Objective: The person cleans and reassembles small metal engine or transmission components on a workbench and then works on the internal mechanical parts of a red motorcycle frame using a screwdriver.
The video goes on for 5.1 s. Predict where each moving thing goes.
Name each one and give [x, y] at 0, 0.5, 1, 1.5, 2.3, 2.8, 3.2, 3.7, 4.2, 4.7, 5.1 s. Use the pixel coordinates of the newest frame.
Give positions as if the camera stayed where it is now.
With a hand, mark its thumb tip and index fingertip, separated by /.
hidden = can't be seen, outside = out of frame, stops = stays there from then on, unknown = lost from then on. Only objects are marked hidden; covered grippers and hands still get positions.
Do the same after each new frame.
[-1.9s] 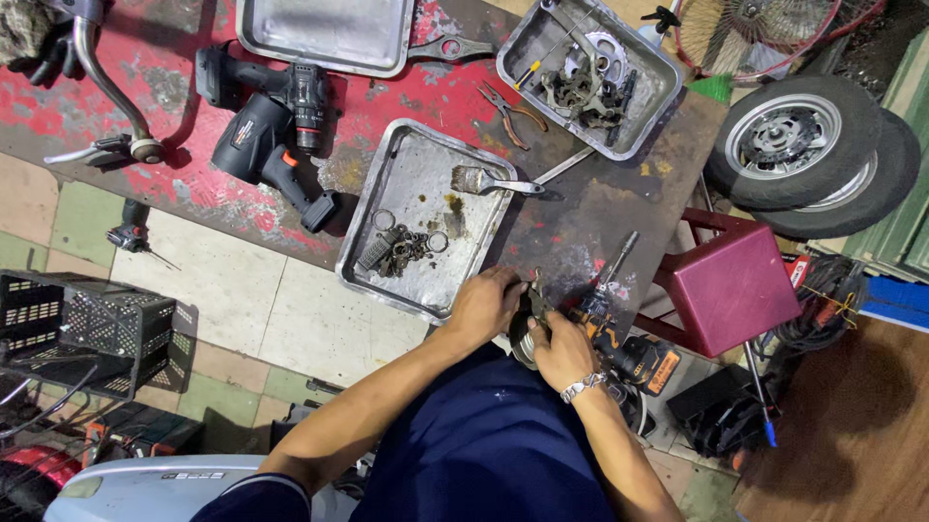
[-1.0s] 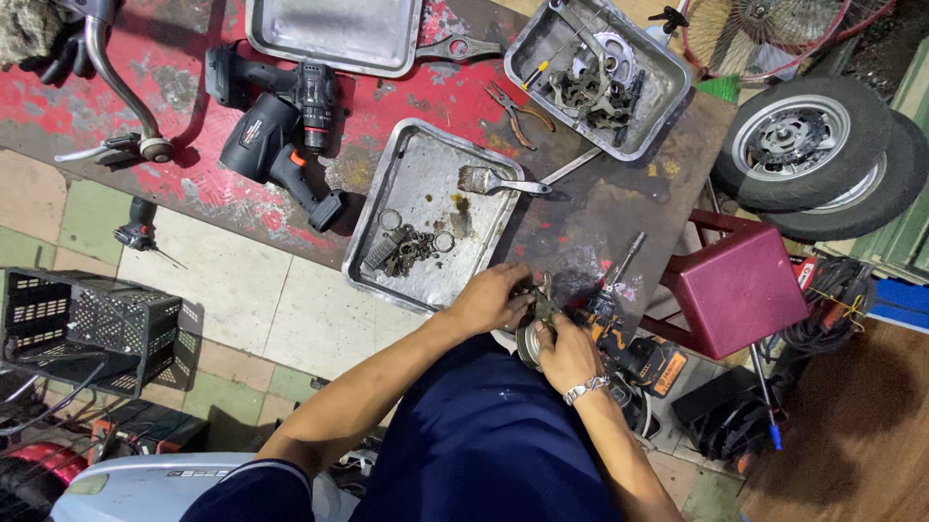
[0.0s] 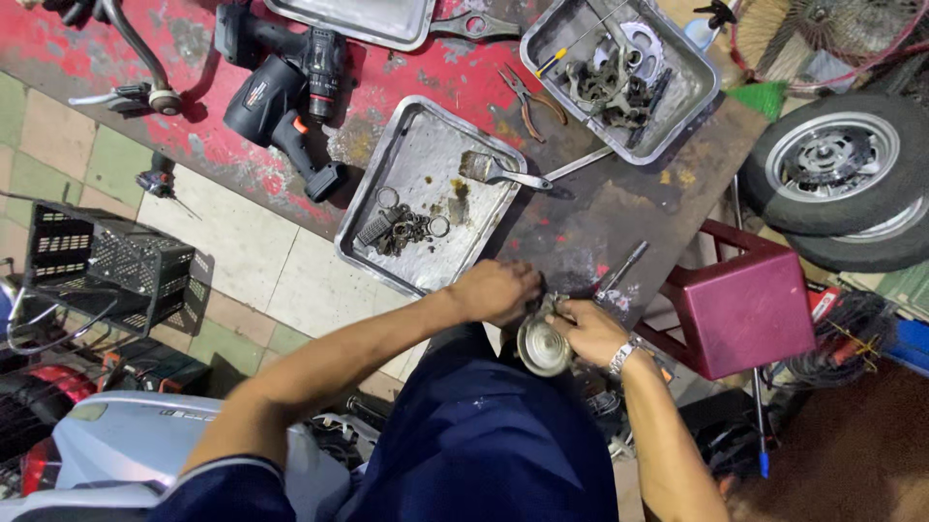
round metal band brake assembly: [544, 341] [539, 309] [571, 312] [606, 174] [627, 155] stops
flat metal bracket with center hole: [475, 26] [475, 26] [475, 26] [475, 26] [461, 21] [588, 94] [586, 108] stops
yellow-handled screwdriver: [555, 59] [555, 59] [555, 59] [555, 59] [555, 59] [555, 59] [555, 59] [616, 20] [590, 24] [414, 245] [393, 280]
orange and black impact driver: [595, 380] [595, 380] [595, 380] [595, 380] [595, 380] [595, 380] [594, 281] [598, 279] [576, 317] [449, 116] [400, 63]
left hand: [529, 301]/[529, 284] [531, 264]/[517, 268] [539, 273]/[554, 256] [503, 245]/[495, 237] [437, 68]/[431, 61] [555, 143]/[547, 126] [526, 81]/[538, 60] [529, 87]/[541, 64] [535, 83]/[521, 76] [457, 268]/[448, 266] [453, 305]/[448, 299]
right hand: [548, 318]/[555, 318] [541, 309]/[544, 299] [569, 293]/[568, 294] [621, 166]/[628, 163] [613, 183]/[614, 184] [594, 246]/[607, 244] [544, 322]/[592, 317] [553, 312]/[589, 309] [555, 338]/[591, 324] [492, 145]/[484, 105] [439, 49]/[431, 41]

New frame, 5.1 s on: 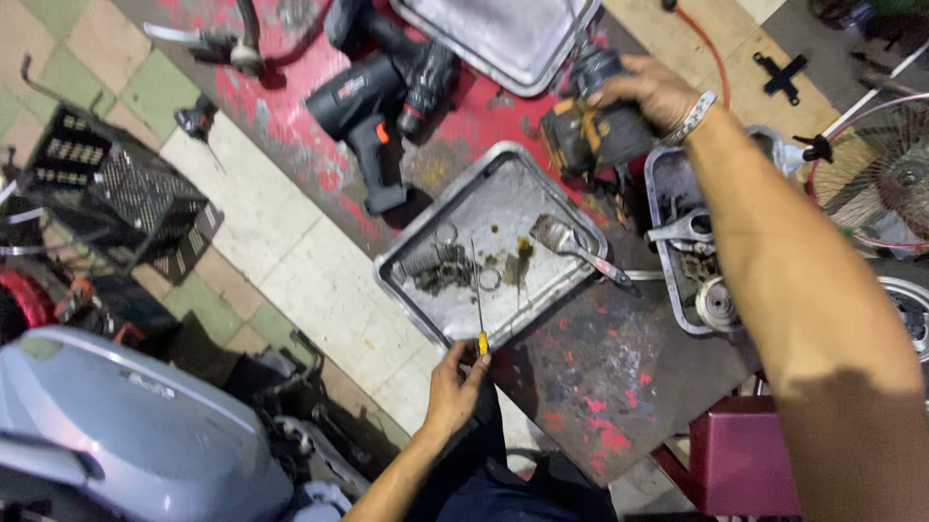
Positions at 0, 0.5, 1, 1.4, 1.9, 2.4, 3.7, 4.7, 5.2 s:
yellow-handled screwdriver: [482, 336] [511, 396] [661, 482] [657, 405] [652, 324] [668, 315] [702, 268] [718, 267] [715, 267]
orange and black impact driver: [598, 109] [705, 87] stops
shallow metal tray with small parts: [491, 249] [491, 249] [491, 249] [491, 249] [491, 249] [491, 249] [546, 257] [563, 238] [563, 238]
maroon plastic stool: [743, 457] [743, 457] [743, 457] [715, 406] [689, 360] [642, 369] hidden hidden hidden
left hand: [487, 356]/[481, 346] [516, 397]/[505, 390] [654, 501]/[641, 476] [663, 427]/[651, 410] [691, 369]/[666, 350] [700, 382]/[683, 364] [550, 325]/[540, 340] [567, 266]/[590, 254] [609, 267]/[584, 249]
right hand: [597, 97]/[585, 83] [784, 293]/[795, 283] [665, 445]/[661, 434] [663, 350]/[654, 344] [655, 310]/[653, 305] [669, 304]/[665, 300] [678, 268]/[667, 246] [695, 272]/[679, 250] [697, 270]/[683, 251]

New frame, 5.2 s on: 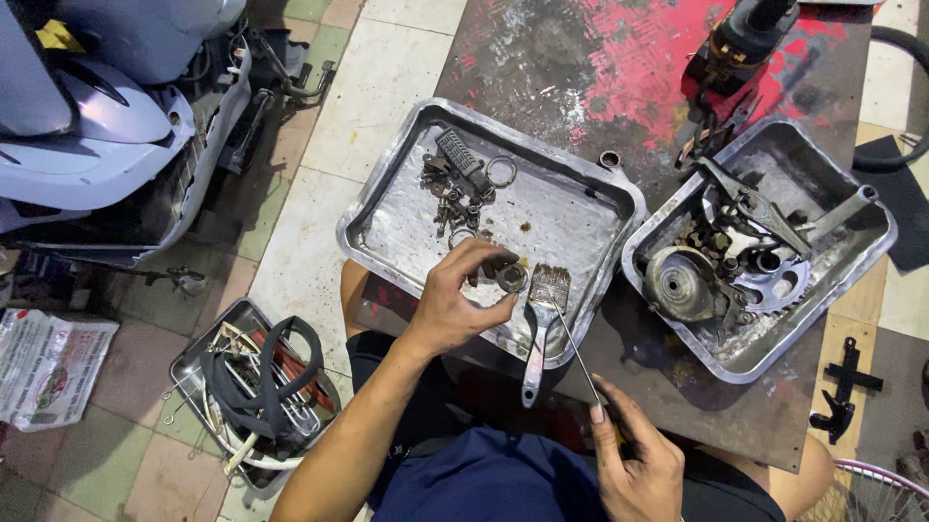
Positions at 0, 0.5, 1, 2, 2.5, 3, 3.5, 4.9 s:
yellow-handled screwdriver: [598, 403] [584, 399] [593, 396] [577, 388] [584, 405] [596, 393] [571, 385] [551, 395]
metal bearing cup: [511, 276] [518, 285] [523, 302] [513, 310] [510, 299] [512, 305] stops
left hand: [512, 298]/[509, 256] [519, 307]/[512, 259] [520, 323]/[516, 272] [507, 331]/[508, 289] [515, 322]/[509, 274] [513, 327]/[511, 282] [518, 329]/[513, 285] [508, 330]/[501, 287]
right hand: [594, 409]/[604, 380] [583, 409]/[588, 380] [584, 407]/[594, 371] [586, 410]/[587, 379] [590, 420]/[591, 387] [597, 411]/[602, 380] [580, 428]/[579, 381] [552, 411]/[554, 377]

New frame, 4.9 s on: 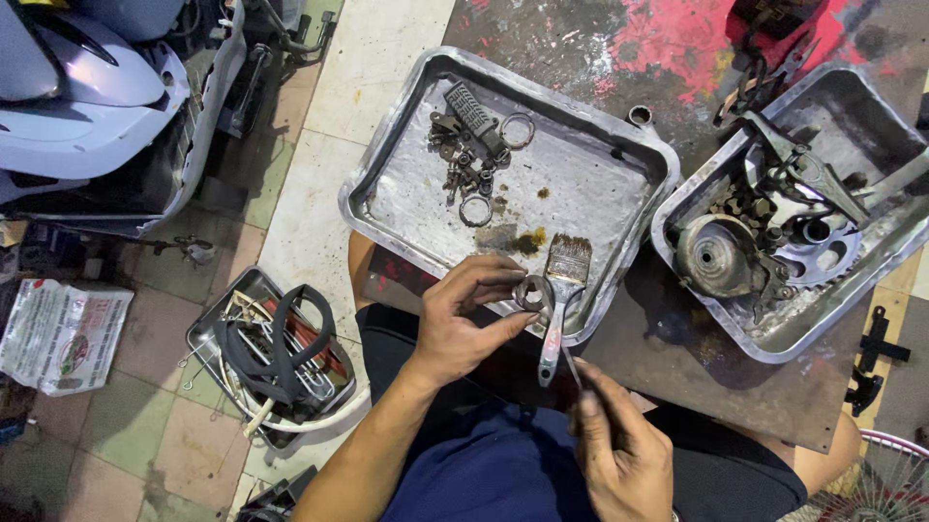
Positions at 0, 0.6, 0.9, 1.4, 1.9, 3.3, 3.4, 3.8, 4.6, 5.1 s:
yellow-handled screwdriver: [578, 383] [581, 375] [618, 369] [670, 361] [734, 385] [657, 341] [657, 341] [657, 340] [660, 335] [687, 329]
metal bearing cup: [531, 293] [528, 293] [537, 295] [671, 264] [706, 246] [806, 276] stops
small dark metal clamp: hidden hidden hidden hidden hidden [465, 160] [458, 163] [423, 169] [462, 223] [455, 222]
left hand: [530, 317]/[520, 273] [530, 317]/[517, 281] [534, 321]/[522, 283] [684, 281]/[676, 236] [708, 269]/[717, 226] [464, 176]/[447, 145] [468, 181]/[458, 137] [435, 191]/[420, 152] [495, 218]/[486, 194] [525, 240]/[518, 216]
right hand: [579, 399]/[580, 363] [587, 388]/[593, 356] [594, 380]/[601, 349] [662, 390]/[668, 369] [713, 401]/[725, 391] [638, 327]/[649, 319] [640, 325]/[649, 318] [639, 326]/[651, 318] [642, 318]/[654, 308] [668, 317]/[686, 293]

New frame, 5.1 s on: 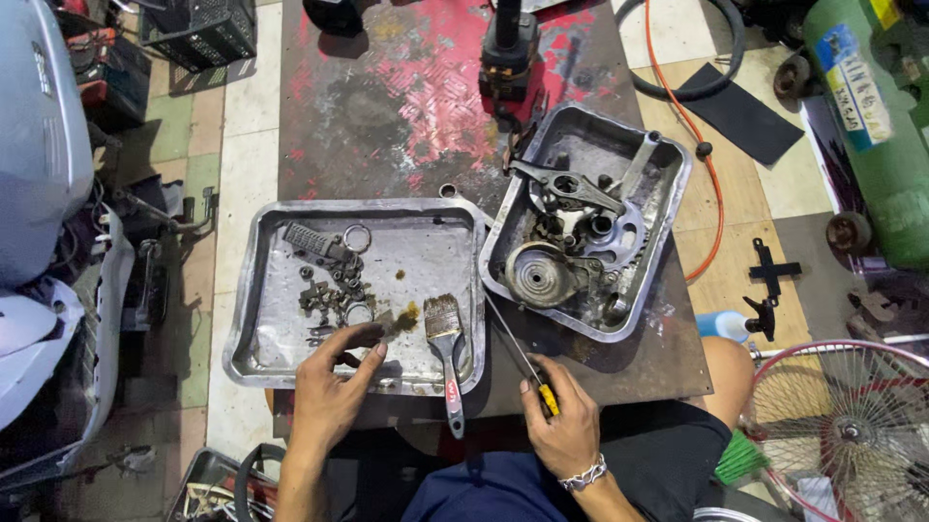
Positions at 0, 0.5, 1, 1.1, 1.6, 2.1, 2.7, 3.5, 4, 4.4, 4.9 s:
round metal band brake assembly: [546, 276] [546, 276] [517, 282] [470, 245] [382, 218] [320, 234] stops
yellow-handled screwdriver: [543, 389] [542, 376] [540, 367] [545, 369] [543, 369] [541, 370] [252, 348] [74, 1] outside outside outside
left hand: [382, 348]/[374, 325] [532, 333]/[503, 259] [529, 308]/[481, 229] [483, 263]/[426, 201] [410, 237]/[366, 191] [195, 332]/[195, 317] [206, 425]/[210, 414] [92, 77]/[105, 79] outside outside outside
right hand: [526, 382]/[535, 355] [539, 381]/[544, 353] [536, 378]/[546, 350] [538, 374]/[546, 349] [544, 421]/[551, 398] [530, 396]/[538, 374] [247, 336]/[247, 334] outside outside outside outside

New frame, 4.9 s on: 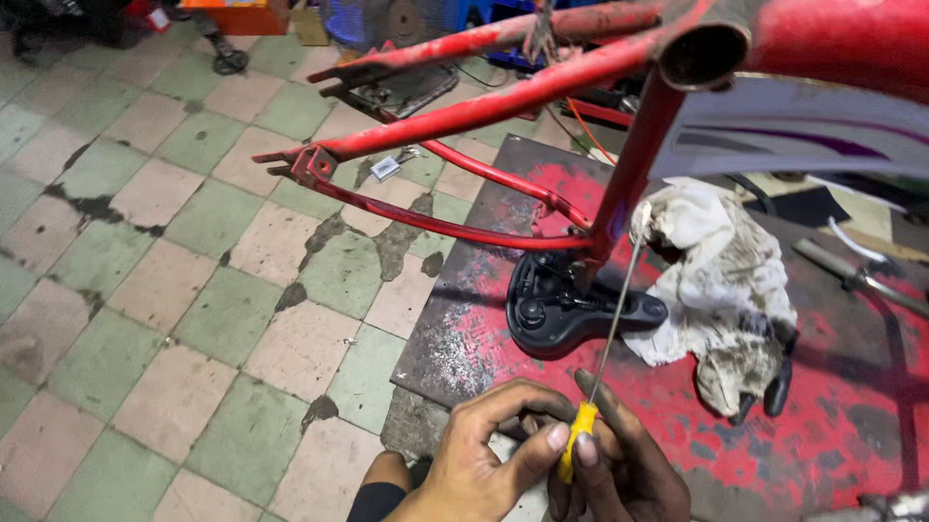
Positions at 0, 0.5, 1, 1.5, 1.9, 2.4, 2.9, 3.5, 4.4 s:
yellow-handled screwdriver: [582, 428] [570, 353] [567, 297] [573, 294] [573, 350] [565, 402] outside outside outside
caged ball bearing ring: hidden hidden hidden hidden hidden [621, 147] [762, 453] outside hidden
left hand: [561, 435]/[563, 418] [550, 364]/[552, 353] [538, 320]/[539, 304] [528, 298]/[528, 285] [562, 242]/[559, 196] [614, 197]/[620, 167] [735, 445]/[755, 442] outside outside
right hand: [581, 446]/[590, 386] [579, 363]/[560, 320] [572, 301]/[568, 274] [570, 303]/[575, 271] [570, 365]/[573, 328] [568, 414]/[570, 377] outside outside outside

